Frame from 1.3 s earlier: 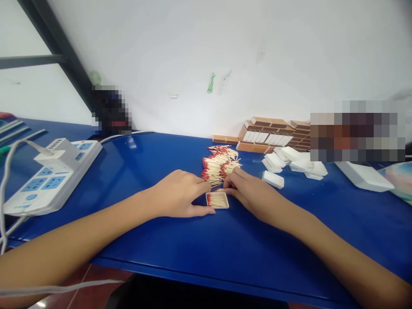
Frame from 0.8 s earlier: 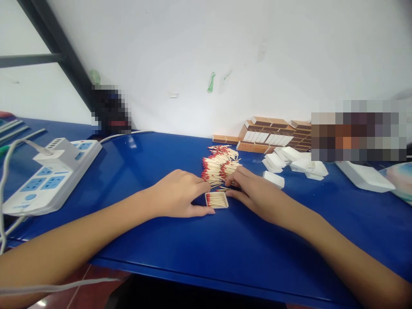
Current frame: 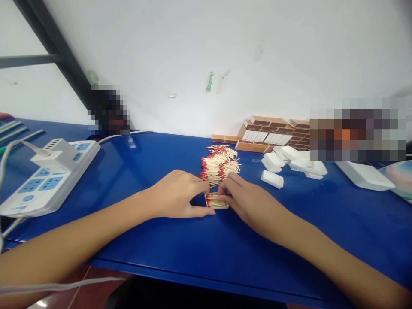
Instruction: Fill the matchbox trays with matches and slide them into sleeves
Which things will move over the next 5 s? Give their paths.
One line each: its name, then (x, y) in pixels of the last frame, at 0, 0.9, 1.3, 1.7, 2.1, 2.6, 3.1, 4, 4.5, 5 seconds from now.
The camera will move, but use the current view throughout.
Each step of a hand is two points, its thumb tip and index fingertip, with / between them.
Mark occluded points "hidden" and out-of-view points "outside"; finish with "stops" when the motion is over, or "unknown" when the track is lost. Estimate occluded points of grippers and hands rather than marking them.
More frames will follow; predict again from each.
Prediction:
white matchbox tray full of matches: (216, 202) (218, 202) (218, 203) (217, 200) (221, 204) (211, 171) (213, 173) (214, 175) hidden hidden
brown matchbox sleeve: (299, 122) (299, 122) (299, 122) (299, 122) (280, 134) (246, 156) (231, 166) (223, 173) (226, 134) (231, 134)
left hand: (214, 211)/(203, 197) (216, 213)/(204, 197) (213, 216)/(209, 192) (213, 210)/(205, 198) (214, 216)/(207, 201) (208, 178)/(203, 168) (210, 180)/(204, 170) (219, 189)/(215, 167) (227, 134)/(223, 131) (221, 136)/(221, 134)
right hand: (222, 194)/(224, 197) (221, 196)/(219, 199) (229, 191)/(226, 191) (319, 124)/(322, 130) unknown

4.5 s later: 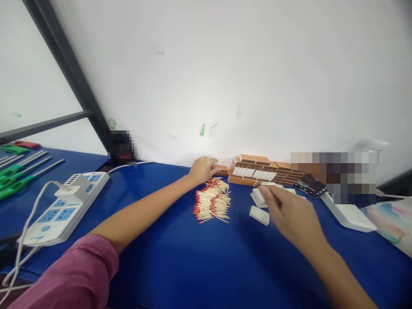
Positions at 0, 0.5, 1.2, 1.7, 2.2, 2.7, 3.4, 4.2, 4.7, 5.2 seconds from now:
white matchbox tray: hidden hidden (280, 190) (280, 190) (280, 190) (274, 188) (247, 192) (210, 234) (212, 237) (211, 232)
left hand: (220, 169)/(218, 165) (214, 173)/(215, 170) (184, 191)/(184, 187) (180, 182)/(179, 178) (182, 183)/(181, 178) (190, 193)/(189, 186) (195, 211)/(196, 202) (202, 246)/(201, 236) (205, 255)/(203, 237) (203, 246)/(205, 230)
right hand: (263, 189)/(260, 192) (317, 187)/(336, 195) (324, 182)/(334, 187) (339, 177)/(350, 183) (304, 179)/(311, 183) (271, 192)/(279, 192) (248, 201)/(250, 204) (216, 244)/(212, 233) (211, 251)/(212, 236) (213, 247)/(214, 233)

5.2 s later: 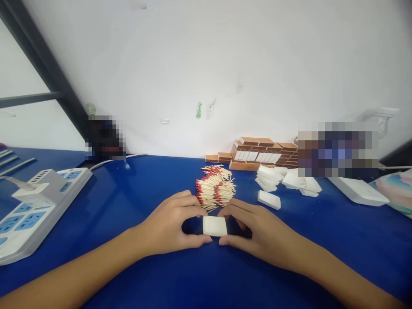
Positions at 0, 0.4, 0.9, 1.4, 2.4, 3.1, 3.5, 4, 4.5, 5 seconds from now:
white matchbox tray: (215, 226) (214, 225) (215, 229) (215, 229) (214, 224) (213, 218) (215, 219) (215, 218) (215, 222) (216, 223)
small bunch of red-tipped matches: hidden hidden hidden (223, 205) (226, 208) (225, 200) (220, 203) (213, 216) (212, 225) (213, 223)
left hand: (211, 242)/(210, 223) (210, 240)/(210, 222) (210, 244)/(209, 225) (210, 242)/(209, 223) (209, 236)/(211, 218) (209, 231)/(211, 213) (210, 231)/(215, 212) (211, 230)/(211, 213) (213, 235)/(214, 218) (212, 235)/(214, 218)
right hand: (222, 242)/(221, 225) (222, 243)/(223, 224) (238, 200)/(241, 206) (228, 206)/(230, 206) (231, 206)/(236, 210) (235, 199)/(239, 205) (224, 203)/(228, 214) (220, 217)/(222, 222) (218, 226)/(221, 229) (220, 223)/(221, 227)

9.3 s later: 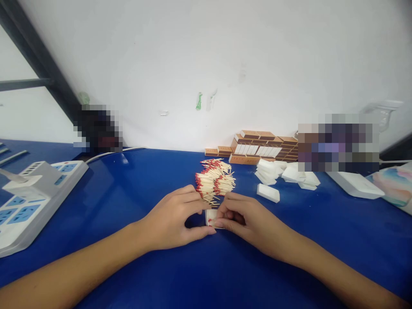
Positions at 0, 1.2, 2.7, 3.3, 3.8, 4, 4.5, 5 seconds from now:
red-tipped match: hidden hidden (225, 198) (215, 221) hidden hidden hidden hidden
red-tipped match: hidden hidden hidden hidden (224, 197) (224, 196) (215, 216) hidden
left hand: (217, 232)/(215, 215) (219, 235)/(218, 218) (215, 236)/(214, 219) (212, 230)/(211, 214) (212, 229)/(213, 209) stops
right hand: (214, 222)/(220, 226) (220, 221)/(224, 226) (233, 198)/(238, 203) (222, 218)/(224, 224) (231, 196)/(232, 199) (232, 196)/(236, 200) (222, 215)/(223, 218) (229, 195)/(227, 196)

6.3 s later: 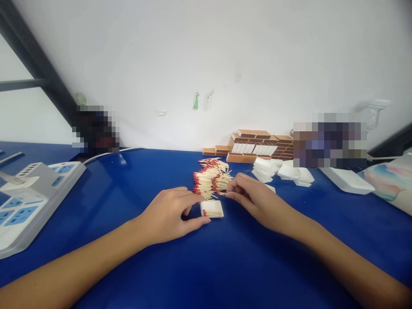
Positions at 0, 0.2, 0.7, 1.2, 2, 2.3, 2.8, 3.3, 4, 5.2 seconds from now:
white matchbox tray: (212, 209) (212, 208) (214, 211) (215, 216) (215, 213) (213, 210) (223, 235) (217, 230) (217, 236) (211, 211)
few red-tipped matches: (221, 193) (216, 199) (213, 211) hidden hidden hidden hidden hidden hidden hidden
red-tipped match: hidden hidden hidden (219, 195) (217, 189) (212, 208) hidden hidden hidden hidden
left hand: (208, 220)/(206, 203) (207, 219)/(207, 203) (210, 223)/(209, 207) (211, 227)/(211, 210) (210, 224)/(209, 208) (209, 220)/(207, 206) (218, 250)/(216, 230) (212, 244)/(210, 226) (212, 249)/(210, 231) (208, 222)/(205, 206)
right hand: (229, 192)/(233, 196) (226, 198)/(229, 203) (219, 213)/(221, 217) (224, 195)/(227, 198) (222, 189)/(227, 195) (224, 207)/(227, 212) (215, 195)/(218, 201) (209, 196)/(214, 202) (212, 203)/(214, 203) (220, 200)/(223, 202)

